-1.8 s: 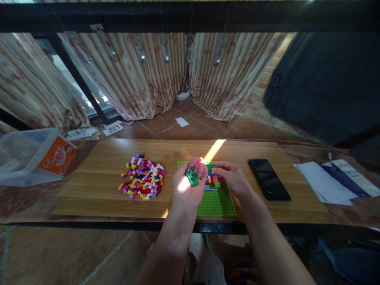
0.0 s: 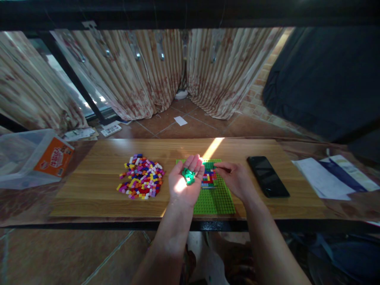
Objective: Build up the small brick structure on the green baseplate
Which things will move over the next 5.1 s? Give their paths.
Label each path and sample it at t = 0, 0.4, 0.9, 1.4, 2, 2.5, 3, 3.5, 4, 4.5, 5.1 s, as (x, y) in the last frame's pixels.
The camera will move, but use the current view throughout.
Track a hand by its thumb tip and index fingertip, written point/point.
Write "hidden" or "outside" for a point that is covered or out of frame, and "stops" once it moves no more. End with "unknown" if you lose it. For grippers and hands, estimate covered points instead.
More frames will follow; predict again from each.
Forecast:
handful of small green bricks: (188, 176) (188, 176) (187, 177) (189, 177) (195, 177) (189, 175) (178, 175) stops
small green brick: hidden hidden hidden hidden hidden (206, 167) (207, 168) (200, 170) stops
left hand: (183, 162)/(190, 156) (182, 161)/(190, 156) (182, 161)/(190, 157) (183, 161)/(192, 157) (187, 159)/(201, 152) (182, 160)/(193, 155) (171, 162)/(179, 158) stops
right hand: (217, 169)/(212, 167) (217, 168)/(213, 167) (216, 166)/(214, 167) (214, 165)/(213, 165) (205, 176)/(197, 171) (208, 171)/(204, 170) (210, 171)/(204, 166) (204, 170)/(200, 171) (201, 171)/(197, 171) (203, 170)/(199, 168) (203, 169)/(201, 173)

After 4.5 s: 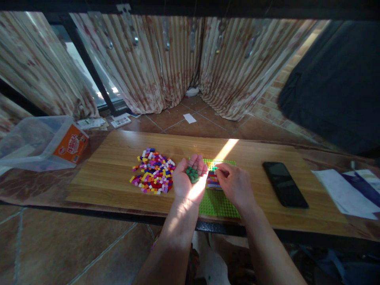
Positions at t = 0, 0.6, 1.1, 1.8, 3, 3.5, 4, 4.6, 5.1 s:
handful of small green bricks: (192, 174) (193, 174) (194, 174) (206, 175) (208, 183) (214, 186) (212, 186) (194, 176) (196, 177)
left hand: (186, 160)/(194, 157) (187, 160)/(195, 158) (188, 160)/(197, 158) (194, 155)/(212, 150) (207, 166)/(211, 166) (218, 168)/(220, 170) (215, 167)/(218, 169) (195, 163)/(197, 162) (196, 162)/(200, 162)
right hand: (219, 171)/(214, 168) (218, 170)/(215, 174) (218, 170)/(214, 175) (216, 175)/(207, 170) (219, 174)/(217, 174) (223, 169)/(222, 168) (224, 168)/(219, 168) (223, 171)/(222, 171) (218, 170)/(217, 170)

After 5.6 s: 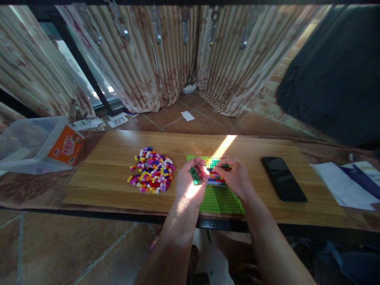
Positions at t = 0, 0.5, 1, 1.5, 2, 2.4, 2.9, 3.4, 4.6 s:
small green brick: hidden hidden (200, 180) (226, 163) (223, 165) (217, 169) (214, 169) (217, 167) hidden
left hand: (195, 161)/(198, 160) (188, 155)/(200, 154) (190, 154)/(204, 154) (194, 161)/(202, 160) (195, 161)/(202, 160) (194, 160)/(201, 160) (194, 161)/(199, 160) (193, 161)/(198, 161) (191, 156)/(204, 154)
right hand: (215, 167)/(217, 168) (220, 167)/(218, 167) (205, 182)/(200, 182) (230, 165)/(225, 164) (228, 168)/(222, 166) (221, 169)/(218, 169) (219, 168)/(215, 167) (220, 167)/(218, 167) (212, 176)/(206, 173)

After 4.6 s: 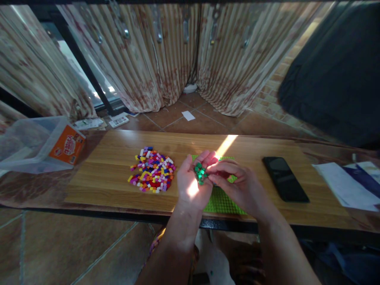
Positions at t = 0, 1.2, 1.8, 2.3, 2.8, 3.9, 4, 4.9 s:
small green brick: (205, 175) (221, 166) (219, 166) (220, 165) hidden hidden hidden hidden
small green brick: hidden hidden hidden hidden (201, 180) (231, 165) (228, 166) (221, 168)
left hand: (192, 156)/(205, 154) (192, 160)/(199, 159) (191, 160)/(198, 159) (191, 157)/(201, 158) (191, 156)/(206, 156) (192, 157)/(202, 158) stops
right hand: (213, 176)/(207, 173) (225, 167)/(222, 166) (220, 167)/(221, 165) (222, 166)/(223, 163) (201, 184)/(201, 184) (234, 167)/(231, 167) (230, 168)/(228, 168) (223, 168)/(222, 168)

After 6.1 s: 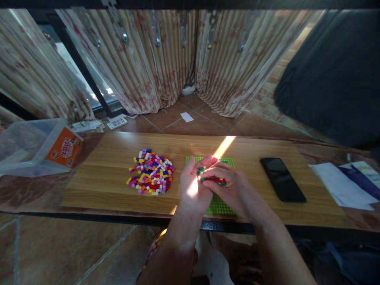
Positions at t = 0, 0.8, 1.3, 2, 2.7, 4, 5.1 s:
small green brick: (202, 180) (233, 161) (224, 166) (223, 168) (224, 168) hidden hidden
small green brick: hidden hidden hidden hidden hidden (206, 175) (222, 168)
left hand: (193, 157)/(209, 158) (191, 158)/(205, 159) (189, 157)/(203, 158) (187, 156)/(200, 157) (185, 156)/(197, 156) (193, 156)/(210, 156) (188, 160)/(197, 160)
right hand: (205, 182)/(200, 180) (236, 165)/(231, 162) (226, 169)/(225, 166) (225, 170)/(225, 168) (226, 170)/(227, 168) (210, 176)/(204, 174) (223, 170)/(223, 167)

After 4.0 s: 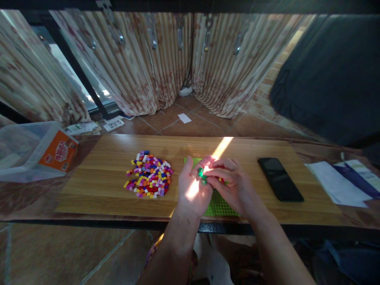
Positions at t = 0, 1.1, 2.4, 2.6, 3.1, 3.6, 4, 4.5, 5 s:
handful of small green bricks: (202, 175) (192, 176) (194, 176) (197, 176) (200, 173) (193, 176) stops
small green brick: (205, 177) (221, 169) (220, 168) hidden hidden hidden hidden hidden hidden
small green brick: hidden hidden hidden hidden (201, 178) (230, 168) (226, 168) stops
left hand: (191, 158)/(209, 158) (187, 162)/(195, 162) (188, 161)/(198, 161) (189, 159)/(201, 160) (190, 157)/(206, 157) (192, 166)/(199, 164) stops
right hand: (209, 178)/(203, 176) (222, 171)/(222, 168) (221, 169)/(220, 166) (224, 167)/(223, 163) (202, 182)/(201, 181) (232, 171)/(230, 170) (229, 171)/(225, 168) (231, 173)/(228, 173) (227, 172)/(226, 170)

